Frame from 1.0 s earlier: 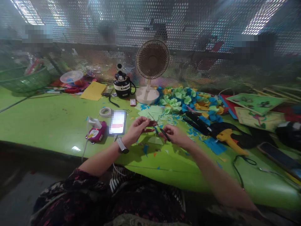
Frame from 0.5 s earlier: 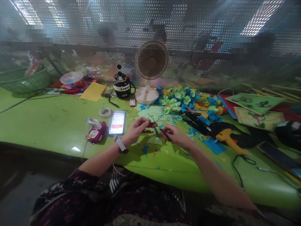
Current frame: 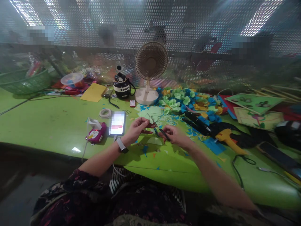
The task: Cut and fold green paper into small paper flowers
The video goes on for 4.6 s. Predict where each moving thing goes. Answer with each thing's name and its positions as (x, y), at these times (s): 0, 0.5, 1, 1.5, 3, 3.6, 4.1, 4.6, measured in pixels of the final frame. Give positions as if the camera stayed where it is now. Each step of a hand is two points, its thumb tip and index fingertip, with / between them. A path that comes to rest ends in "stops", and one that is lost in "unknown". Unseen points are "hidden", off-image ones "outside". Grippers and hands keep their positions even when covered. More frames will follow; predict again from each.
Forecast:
black-handled scissors: (160, 129) (160, 129) (160, 128) (171, 122) stops
folded light green paper flower: (151, 122) (151, 120) (150, 120) (152, 121) (159, 131) (158, 132) (158, 133) (160, 134)
left hand: (151, 121)/(147, 123) (149, 120)/(146, 122) (148, 119)/(146, 122) (151, 121)/(148, 123) (156, 130)/(155, 132) (157, 131)/(155, 133) (159, 142)/(156, 133) (158, 137)/(157, 136)
right hand: (157, 135)/(162, 135) (157, 133)/(163, 136) (157, 134)/(163, 136) (169, 125)/(174, 127) (162, 128)/(161, 131) (160, 134)/(158, 130) (160, 133)/(156, 128) (162, 130)/(158, 124)

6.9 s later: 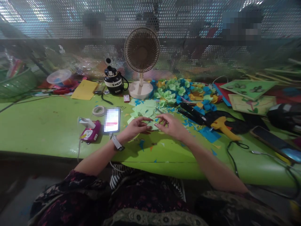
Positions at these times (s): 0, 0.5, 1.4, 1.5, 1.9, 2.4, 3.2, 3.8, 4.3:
left hand: (152, 128)/(152, 121) (152, 126)/(150, 126) (152, 126)/(148, 125) (152, 126)/(149, 126) (152, 126)/(149, 126) stops
right hand: (155, 125)/(155, 119) (154, 125)/(158, 127) (168, 130)/(175, 129) (169, 130)/(175, 129) (169, 129)/(174, 127) (161, 124)/(160, 122) (155, 128)/(156, 128) (154, 127)/(159, 129) (153, 128)/(159, 130)

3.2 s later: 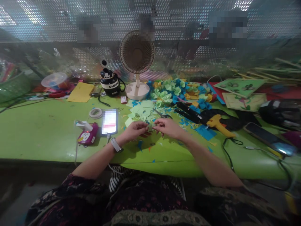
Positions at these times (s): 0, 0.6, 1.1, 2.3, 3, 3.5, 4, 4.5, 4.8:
folded light green paper flower: (150, 127) (151, 127) (151, 127) (153, 131) (154, 132) (154, 140) stops
black stapler: (189, 113) (189, 113) (189, 113) (185, 110) (164, 140) (164, 139) (163, 141) stops
left hand: (150, 130)/(149, 128) (150, 129)/(148, 129) (150, 129)/(147, 128) (150, 132)/(146, 132) (152, 133)/(149, 132) (153, 141)/(150, 141) (156, 141)/(150, 138) stops
right hand: (152, 128)/(154, 128) (151, 127)/(157, 129) (151, 128)/(157, 130) (179, 111)/(182, 105) (165, 142)/(162, 139) (160, 144)/(160, 136) (145, 123)/(148, 117) stops

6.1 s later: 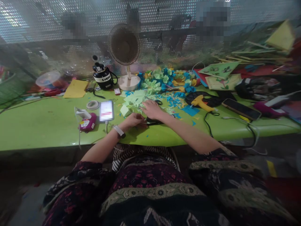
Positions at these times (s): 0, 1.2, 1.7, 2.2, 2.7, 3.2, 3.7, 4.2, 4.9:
folded light green paper flower: (146, 121) hidden hidden hidden (146, 120) (148, 120) (147, 112) (147, 106) (146, 106)
black stapler: (155, 121) (153, 121) (153, 121) (154, 120) (155, 118) (158, 116) (167, 95) (166, 94) (165, 94)
left hand: (148, 122)/(144, 121) (163, 106)/(160, 109) (165, 111)/(162, 116) (154, 106)/(158, 102) (145, 122)/(148, 119) (144, 123)/(147, 118) (145, 114)/(144, 113) (145, 107)/(144, 108) (144, 107)/(144, 108)

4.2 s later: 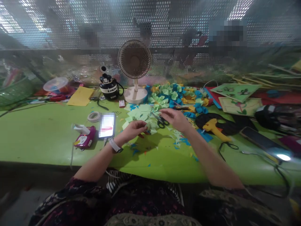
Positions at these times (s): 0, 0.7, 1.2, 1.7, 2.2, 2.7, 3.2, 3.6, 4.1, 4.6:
left hand: (149, 129)/(148, 128) (148, 128)/(148, 128) (149, 131)/(149, 131) (147, 128)/(146, 125) (149, 134)/(147, 130) (150, 137)/(148, 132) (151, 138)/(149, 135) (150, 134)/(147, 135) (148, 128)/(145, 129) (149, 133)/(146, 129)
right hand: (161, 116)/(158, 113) (155, 127)/(153, 128) (153, 134)/(151, 132) (156, 128)/(152, 121) (155, 131)/(150, 125) (153, 133)/(148, 127) (154, 135)/(148, 127) (154, 135)/(150, 127) (151, 134)/(152, 130) (150, 130)/(153, 130)

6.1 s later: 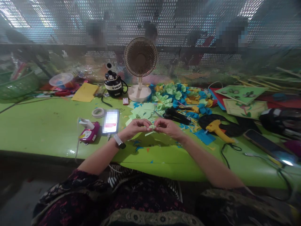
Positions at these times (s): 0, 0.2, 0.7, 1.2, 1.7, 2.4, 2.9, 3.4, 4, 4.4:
folded light green paper flower: (151, 129) (151, 130) (152, 134) (153, 131) (152, 124) (151, 127) (153, 126) (153, 125) (155, 123) (159, 115)
left hand: (151, 130)/(149, 129) (151, 131)/(149, 130) (152, 135)/(151, 132) (152, 132)/(150, 130) (149, 121)/(147, 120) (148, 126)/(148, 129) (148, 127)/(149, 128) (148, 128)/(150, 126) (149, 128)/(153, 123) (154, 130)/(157, 121)
right hand: (154, 129)/(156, 128) (153, 130)/(156, 128) (152, 132)/(155, 129) (154, 127)/(154, 125) (156, 125)/(152, 119) (152, 129)/(149, 122) (154, 125)/(154, 130) (153, 125)/(156, 131) (154, 121)/(158, 126) (157, 118)/(158, 122)

